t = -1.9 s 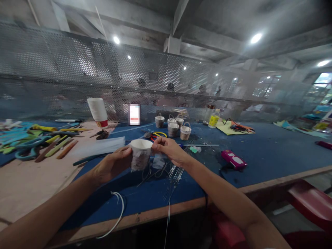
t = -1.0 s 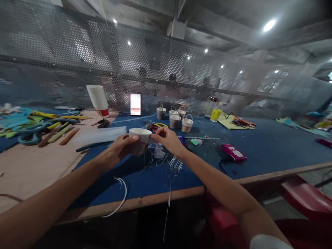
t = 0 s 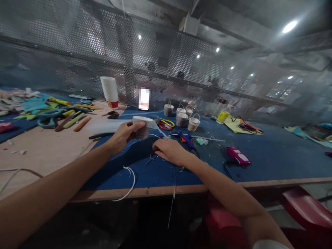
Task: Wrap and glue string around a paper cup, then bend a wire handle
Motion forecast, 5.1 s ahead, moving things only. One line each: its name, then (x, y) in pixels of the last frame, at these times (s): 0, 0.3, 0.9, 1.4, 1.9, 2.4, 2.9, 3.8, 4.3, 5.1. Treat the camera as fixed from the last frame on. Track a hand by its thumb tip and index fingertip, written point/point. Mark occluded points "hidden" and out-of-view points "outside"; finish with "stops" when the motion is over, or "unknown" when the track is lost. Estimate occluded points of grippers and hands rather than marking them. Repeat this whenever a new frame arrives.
wrapped paper cup: (142, 127) (142, 128) (142, 128) (146, 130) (150, 130) stops
white string piece: (133, 183) (133, 183) (137, 187) (156, 150) (157, 152) stops
left hand: (146, 124)/(146, 126) (146, 124)/(146, 125) (146, 125)/(146, 125) (151, 131)/(150, 124) (155, 137)/(153, 127) (156, 139)/(153, 129) (156, 142)/(155, 130) (156, 139)/(154, 130) (156, 140)/(155, 129) (155, 136)/(153, 128)
right hand: (156, 152)/(155, 150) (139, 174)/(133, 173) (123, 173)/(128, 171) (158, 132)/(155, 131) (160, 133)/(156, 132) (159, 134)/(156, 134) (159, 136)/(156, 137) (162, 131)/(158, 129) (157, 135)/(154, 135) (164, 130)/(161, 130)

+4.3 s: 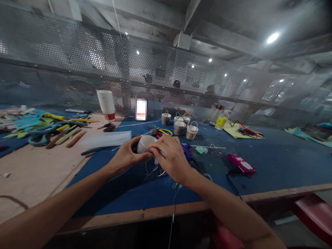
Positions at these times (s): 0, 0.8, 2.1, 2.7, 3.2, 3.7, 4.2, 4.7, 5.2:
wrapped paper cup: (147, 146) (146, 145) (145, 144) (146, 146) (147, 147) (147, 147) (147, 147) (144, 143) (140, 140)
white string piece: (155, 167) (156, 168) (154, 169) (155, 168) (155, 169) (155, 169) (155, 168) (155, 169) (143, 181)
left hand: (152, 153)/(151, 141) (151, 149)/(150, 140) (151, 151)/(149, 141) (150, 154)/(150, 140) (153, 157)/(150, 142) (153, 157)/(151, 143) (152, 156)/(151, 143) (149, 147)/(146, 138) (146, 142)/(142, 135)
right hand: (152, 149)/(149, 148) (159, 142)/(157, 142) (154, 147)/(150, 145) (152, 149)/(150, 149) (153, 150)/(151, 152) (153, 151)/(152, 152) (154, 150)/(154, 152) (156, 148)/(151, 148) (152, 155)/(150, 154)

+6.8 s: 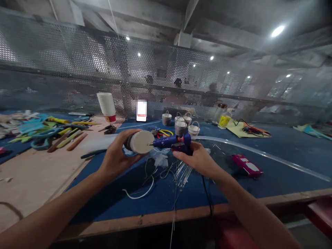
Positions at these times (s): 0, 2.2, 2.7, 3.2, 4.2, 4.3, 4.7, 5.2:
blue hot glue gun: (174, 142) (173, 149) (175, 147) (175, 146) (176, 139) (175, 141) (169, 151) (168, 152)
left hand: (146, 151)/(140, 132) (144, 151)/(145, 134) (144, 151)/(144, 133) (143, 151)/(143, 133) (149, 147)/(143, 139) stops
right hand: (174, 154)/(172, 149) (172, 160)/(171, 154) (171, 157)/(174, 154) (172, 155)/(176, 153) (171, 148)/(174, 156) (169, 150)/(173, 159) (165, 158)/(169, 157) (165, 160)/(169, 157)

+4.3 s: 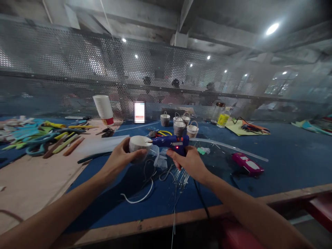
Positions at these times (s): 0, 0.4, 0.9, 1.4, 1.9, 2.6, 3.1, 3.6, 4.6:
blue hot glue gun: (173, 142) (168, 152) (166, 154) (168, 152) (168, 153) (169, 153) (170, 153) (169, 154) (167, 155)
left hand: (148, 148)/(141, 142) (149, 150)/(141, 141) (149, 152)/(140, 141) (150, 156)/(143, 142) (150, 159)/(144, 143) (150, 160)/(145, 143) (150, 161)/(145, 144) (148, 157)/(144, 143) (151, 159)/(145, 143)
right hand: (167, 151)/(171, 160) (163, 160)/(168, 159) (163, 162)/(167, 159) (165, 160)/(167, 154) (167, 162)/(166, 152) (168, 163)/(165, 157) (170, 163)/(168, 158) unknown

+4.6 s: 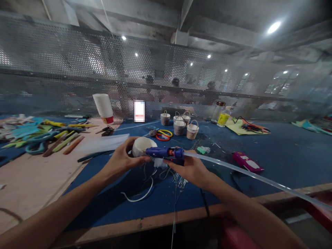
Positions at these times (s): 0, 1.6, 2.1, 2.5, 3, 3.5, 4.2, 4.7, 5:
wrapped paper cup: (143, 149) (143, 149) (143, 149) (144, 150) (145, 150) (145, 151) (151, 147) (160, 145) (161, 144)
blue hot glue gun: (167, 154) (169, 154) (167, 155) (166, 156) (167, 156) (177, 140) (175, 128) (183, 126) (184, 126)
left hand: (151, 158)/(145, 142) (150, 158)/(145, 142) (150, 159)/(145, 142) (149, 160)/(145, 142) (150, 162)/(146, 143) (150, 155)/(149, 144) (156, 144)/(156, 139) (164, 144)/(163, 139) (166, 146)/(165, 137)
right hand: (165, 163)/(168, 159) (167, 163)/(168, 158) (167, 165)/(170, 161) (167, 166)/(169, 161) (168, 166)/(168, 163) (171, 147)/(172, 154) (159, 145)/(166, 135) (170, 140)/(175, 134) (170, 140)/(177, 131)

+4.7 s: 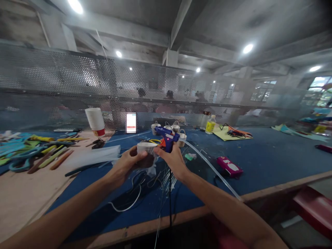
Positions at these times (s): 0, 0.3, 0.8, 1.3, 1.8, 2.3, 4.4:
wrapped paper cup: (146, 154) (147, 153) (147, 154) (145, 153) (143, 150) (140, 149) (144, 153)
blue hot glue gun: (168, 136) (168, 136) (166, 138) (163, 139) (171, 135) (170, 134) (169, 156)
left hand: (149, 153)/(150, 149) (152, 155)/(152, 147) (149, 155)/(149, 147) (146, 152)/(146, 146) (145, 154)/(139, 142) (145, 157)/(136, 140) (148, 162)/(143, 145)
right hand: (155, 149)/(161, 143) (155, 149)/(163, 141) (155, 150)/(161, 144) (153, 153)/(158, 148) (164, 141)/(163, 140) (164, 141)/(162, 141) (171, 165)/(173, 158)

